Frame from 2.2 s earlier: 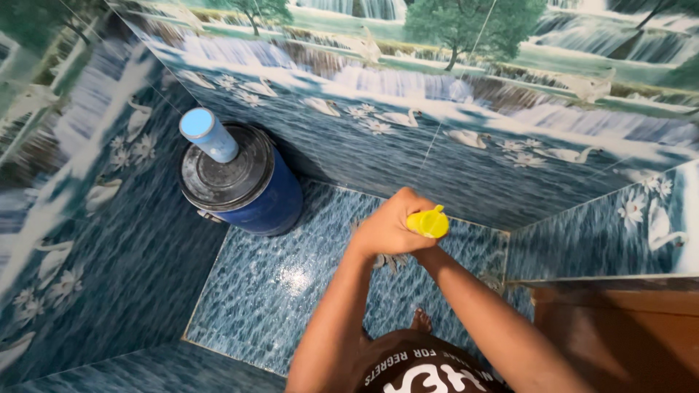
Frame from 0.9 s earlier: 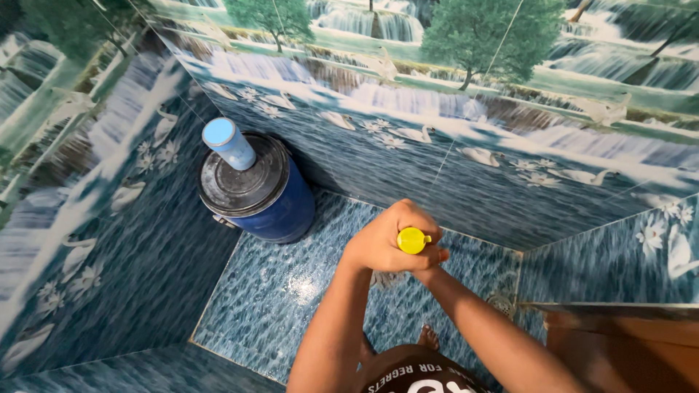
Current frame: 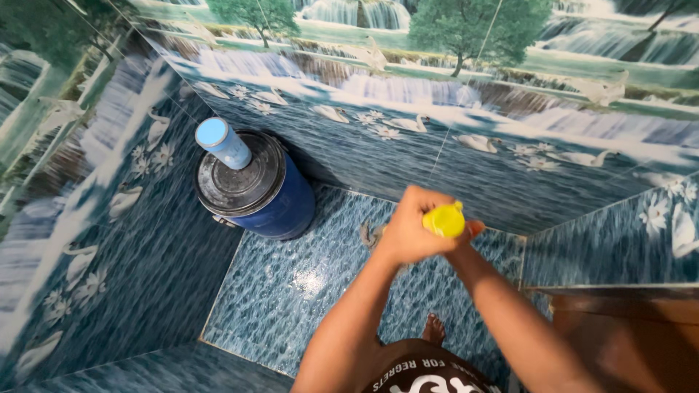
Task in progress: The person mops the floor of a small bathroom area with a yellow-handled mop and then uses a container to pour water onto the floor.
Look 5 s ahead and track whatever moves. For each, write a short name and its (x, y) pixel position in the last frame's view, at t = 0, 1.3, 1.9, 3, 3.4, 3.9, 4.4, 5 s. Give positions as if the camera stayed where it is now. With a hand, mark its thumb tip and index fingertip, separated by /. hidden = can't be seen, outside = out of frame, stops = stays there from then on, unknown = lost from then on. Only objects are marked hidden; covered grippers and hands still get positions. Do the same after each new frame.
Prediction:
yellow-handled string mop: (437, 223) (425, 215) (381, 252) (408, 282) (347, 277) (342, 270) (401, 300) (455, 303)
left hand: (464, 231)/(449, 230) (456, 228)/(454, 210) (493, 273)/(492, 259) (413, 297)/(385, 296) (392, 353)/(363, 346) (335, 287)/(306, 283) (402, 291)/(386, 280) (467, 381)/(435, 351)
right hand: (420, 220)/(421, 216) (394, 208)/(388, 214) (405, 254)/(412, 254) (397, 277)/(405, 277) (323, 274)/(337, 278) (347, 280)/(350, 278) (401, 313)/(409, 317) (440, 285)/(450, 301)

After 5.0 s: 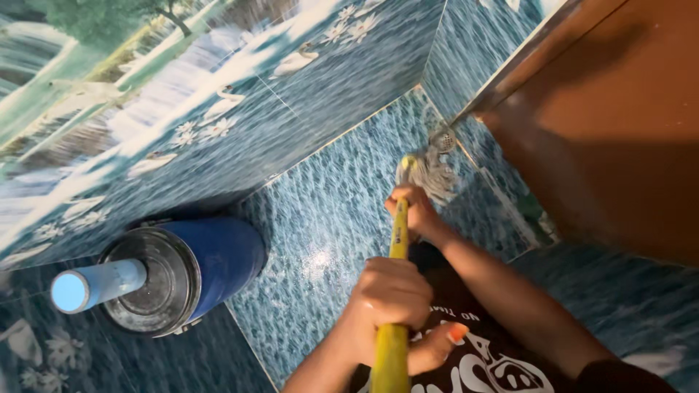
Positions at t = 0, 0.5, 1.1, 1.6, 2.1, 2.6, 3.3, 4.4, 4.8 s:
yellow-handled string mop: (400, 224) (377, 218) (404, 249) (408, 221) (345, 270) (330, 284) (380, 303) (394, 388) (404, 334)
left hand: (444, 327)/(398, 330) (379, 320)/(342, 329) (373, 255)/(344, 270) (429, 294)/(396, 307) (442, 366)/(424, 365) (353, 358)/outside outside outside outside
right hand: (387, 204)/(405, 207) (376, 190)/(389, 191) (423, 244)/(430, 243) (399, 201)/(415, 205) (330, 253)/(336, 251) (334, 265)/(341, 254) (380, 267)/(382, 257) (390, 312)/(384, 309) (411, 274)/(407, 267)

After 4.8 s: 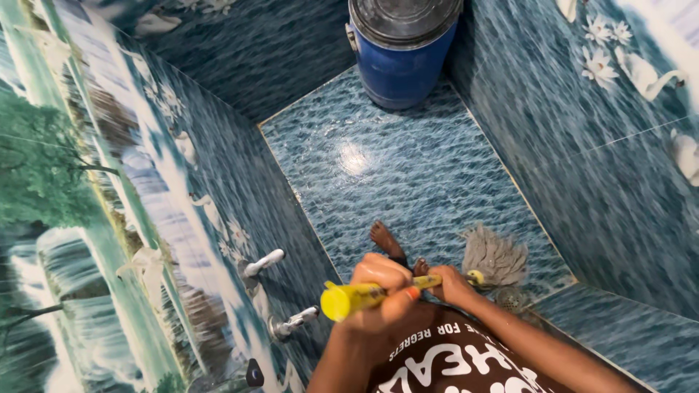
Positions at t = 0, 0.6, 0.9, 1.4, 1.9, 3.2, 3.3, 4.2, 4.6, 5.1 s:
yellow-handled string mop: (422, 283) (384, 198) (355, 167) (382, 193) (355, 193) (430, 164) (460, 141) (385, 200) (434, 168) (463, 175)
left hand: (411, 299)/(377, 297) (437, 287)/(411, 275) (436, 219)/(409, 219) (449, 173)/(432, 169) (404, 205)/(376, 225) (469, 113)/(443, 136) (473, 112)/(448, 134) (424, 136)/(411, 163) (473, 120)/(454, 142) (491, 120)/(470, 139)
right hand: (427, 286)/(433, 283) (370, 190)/(381, 190) (334, 168)/(342, 164) (374, 225)/(379, 217) (352, 205)/(352, 199) (456, 163)/(464, 161) (449, 159)/(456, 157) (393, 192)/(396, 186) (434, 169)/(433, 164) (414, 169)/(415, 168)

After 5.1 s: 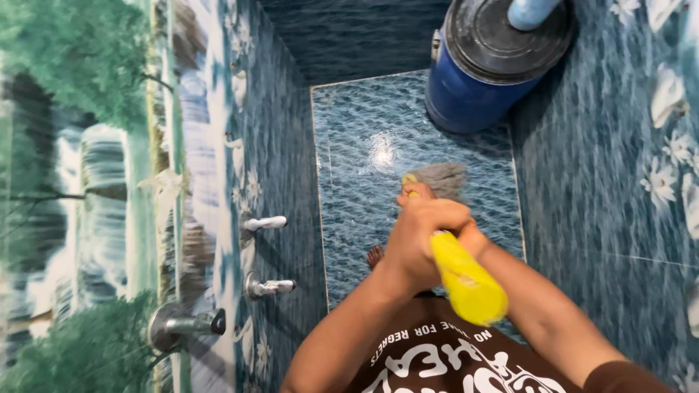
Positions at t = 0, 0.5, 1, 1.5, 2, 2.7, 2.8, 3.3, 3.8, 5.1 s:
yellow-handled string mop: (443, 245) (403, 177) (452, 234) (455, 220) (415, 220) (394, 216) (403, 219) (428, 233) (379, 225) (418, 209)
left hand: (474, 225)/(445, 233) (427, 174)/(418, 182) (494, 223)/(461, 224) (464, 230)/(436, 231) (461, 294)/(445, 291) (407, 237)/(384, 255) (404, 231)/(384, 249) (425, 253)/(398, 262) (436, 260)/(410, 273) (455, 272)/(431, 272)
right hand: (411, 207)/(412, 207) (389, 187)/(381, 185) (438, 224)/(437, 218) (452, 226)/(458, 223) (394, 199)/(405, 200) (389, 219)/(396, 216) (403, 223)/(408, 219) (429, 225)/(439, 226) (364, 220)/(374, 220) (406, 194)/(417, 200)

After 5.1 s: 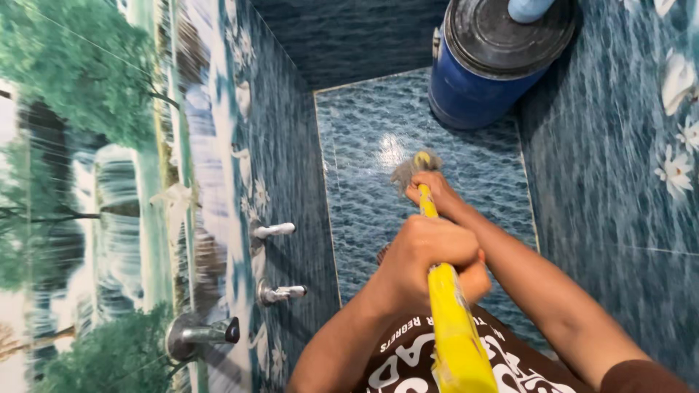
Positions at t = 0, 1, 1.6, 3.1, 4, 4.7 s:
yellow-handled string mop: (427, 204) (451, 231) (521, 263) (469, 269) (494, 280) (451, 215)
left hand: (474, 266)/(450, 268) (438, 235)/(422, 243) (558, 272)/(541, 259) (500, 298)/(468, 278) (495, 355)/(504, 338) (465, 222)/(461, 199)
right hand: (412, 190)/(424, 196) (458, 227)/(461, 228) (492, 261)/(500, 268) (448, 266)/(458, 269) (471, 248)/(474, 259) (430, 216)/(436, 222)

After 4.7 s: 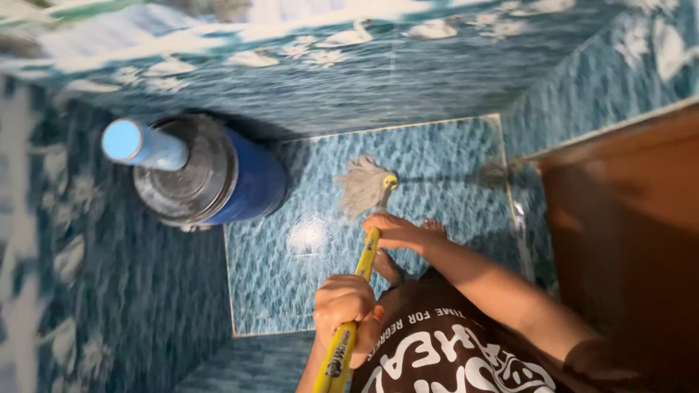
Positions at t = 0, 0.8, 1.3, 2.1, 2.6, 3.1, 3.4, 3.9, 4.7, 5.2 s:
yellow-handled string mop: (368, 253) (458, 244) (500, 198) (435, 194) (361, 271) (323, 334) (304, 380) (293, 335) (270, 298) (273, 307)
left hand: (375, 309)/(351, 320) (465, 263)/(442, 262) (526, 291)/(504, 278) (509, 258)/(490, 277) (435, 330)/(427, 363) outside outside (308, 377)/outside (274, 310)/(290, 338) (261, 333)/(279, 351)
right hand: (369, 242)/(376, 236) (446, 239)/(454, 242) (477, 178)/(493, 181) (401, 181)/(412, 178) (338, 258)/(342, 246) (304, 299)/(305, 285) (300, 348)/(299, 332) (292, 314)/(292, 305) (282, 288)/(279, 285) (291, 294)/(286, 288)

